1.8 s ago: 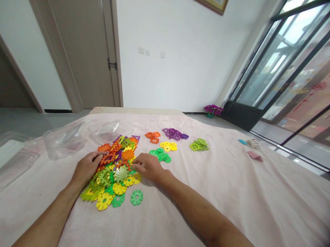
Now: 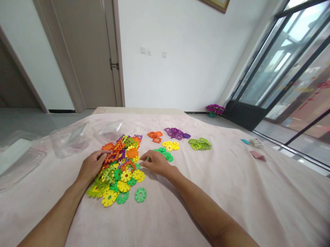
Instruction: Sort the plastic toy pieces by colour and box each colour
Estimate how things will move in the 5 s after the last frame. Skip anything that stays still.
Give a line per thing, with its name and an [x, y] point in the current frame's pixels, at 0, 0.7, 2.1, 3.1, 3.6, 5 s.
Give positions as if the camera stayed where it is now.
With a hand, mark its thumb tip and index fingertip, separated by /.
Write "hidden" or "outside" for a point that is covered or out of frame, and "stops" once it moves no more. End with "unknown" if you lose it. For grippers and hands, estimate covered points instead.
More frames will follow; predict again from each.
yellow flower disc: [138, 176] [137, 177] [172, 147] hidden hidden hidden
solid orange toothed piece: [132, 154] [132, 154] [132, 153] [156, 139] stops
orange open frame piece: [128, 166] [128, 166] [128, 166] [128, 166] [129, 165] [154, 136]
right hand: [142, 164]/[141, 161] [140, 182]/[141, 174] [140, 162]/[135, 160] [157, 144]/[156, 138] [133, 167]/[134, 162] [131, 176]/[131, 168]

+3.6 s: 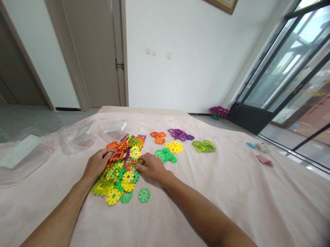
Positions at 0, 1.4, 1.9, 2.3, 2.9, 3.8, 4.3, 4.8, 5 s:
orange open frame piece: [133, 165] [159, 137] hidden hidden hidden hidden hidden hidden hidden
yellow flower disc: [128, 177] [128, 177] [136, 172] [164, 146] [174, 147] hidden hidden hidden hidden
yellow flower disc: hidden hidden hidden [138, 157] [138, 157] [139, 155] [158, 141] [157, 144] [157, 144]
right hand: [137, 167]/[138, 162] [135, 176]/[135, 167] [136, 174]/[137, 169] [165, 144]/[163, 145] [149, 154]/[148, 153] [145, 155]/[143, 155] [162, 141]/[162, 137] [165, 143]/[164, 140] [160, 142]/[165, 140]

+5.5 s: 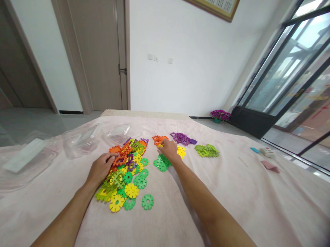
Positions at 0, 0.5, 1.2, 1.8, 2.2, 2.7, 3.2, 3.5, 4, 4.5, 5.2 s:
yellow flower disc: [160, 147] [172, 150] [177, 151] hidden hidden hidden hidden hidden hidden hidden hidden
small green flower disc: [144, 162] [144, 162] [144, 161] [150, 153] [177, 147] [179, 153] [177, 152] [175, 152] [173, 151] hidden hidden
right hand: [160, 147]/[163, 145] [172, 146]/[171, 146] [143, 163]/[146, 159] [152, 153]/[150, 152] [181, 143]/[179, 141] [151, 156]/[147, 150] [165, 148]/[163, 144] [177, 152]/[178, 149] [171, 147]/[172, 148] [143, 176]/[147, 165] [142, 180]/[142, 170]

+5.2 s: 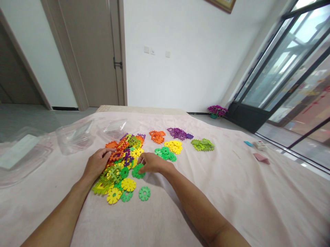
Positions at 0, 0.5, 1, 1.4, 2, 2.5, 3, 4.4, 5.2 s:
green flower discs: [138, 172] [159, 154] hidden hidden hidden hidden hidden hidden hidden
yellow flower disc: [139, 152] [139, 152] [139, 152] [136, 153] [139, 152] [176, 142] [175, 145] hidden hidden
purple open frame piece: [127, 158] [127, 158] [127, 158] [127, 158] [127, 158] [127, 158] [127, 158] [151, 145] [177, 133]
right hand: [140, 174]/[139, 164] [163, 148]/[163, 145] [143, 155]/[142, 150] [138, 157]/[138, 150] [141, 153]/[141, 153] [177, 139]/[177, 137] [143, 158]/[142, 156] [154, 142]/[154, 144] [175, 134]/[177, 132]

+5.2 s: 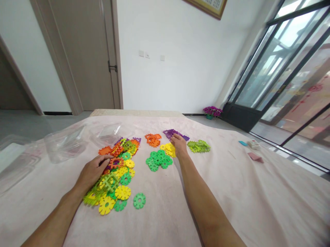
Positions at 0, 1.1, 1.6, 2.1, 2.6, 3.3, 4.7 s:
yellow flower disc: [129, 163] [132, 160] [163, 143] [170, 148] hidden hidden hidden
right hand: [171, 137]/[173, 134] [135, 162]/[133, 158] [165, 142]/[164, 140] [148, 150]/[145, 149] [122, 174]/[126, 169] [119, 176]/[120, 170] [116, 185]/[113, 175]

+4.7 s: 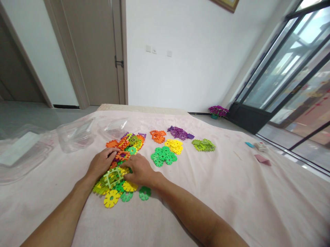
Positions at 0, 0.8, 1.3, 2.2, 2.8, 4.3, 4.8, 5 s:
yellow flower disc: hidden [128, 163] [160, 139] [173, 144] hidden hidden hidden hidden
heap of mixed-colour toy pieces: [119, 167] [119, 167] [119, 167] [119, 167] [120, 167] [124, 152] [124, 157] [124, 157]
left hand: [116, 152]/[119, 151] [116, 152]/[120, 151] [116, 152]/[119, 151] [117, 152]/[119, 151] [115, 151]/[120, 148] [137, 161]/[145, 152] [105, 153]/[105, 149] [108, 153]/[109, 150]
right hand: [123, 177]/[120, 167] [130, 165]/[131, 161] [163, 140]/[163, 139] [157, 145]/[153, 143] [140, 159]/[139, 160] [146, 155]/[141, 154] [139, 162]/[140, 158] [140, 161]/[142, 158]

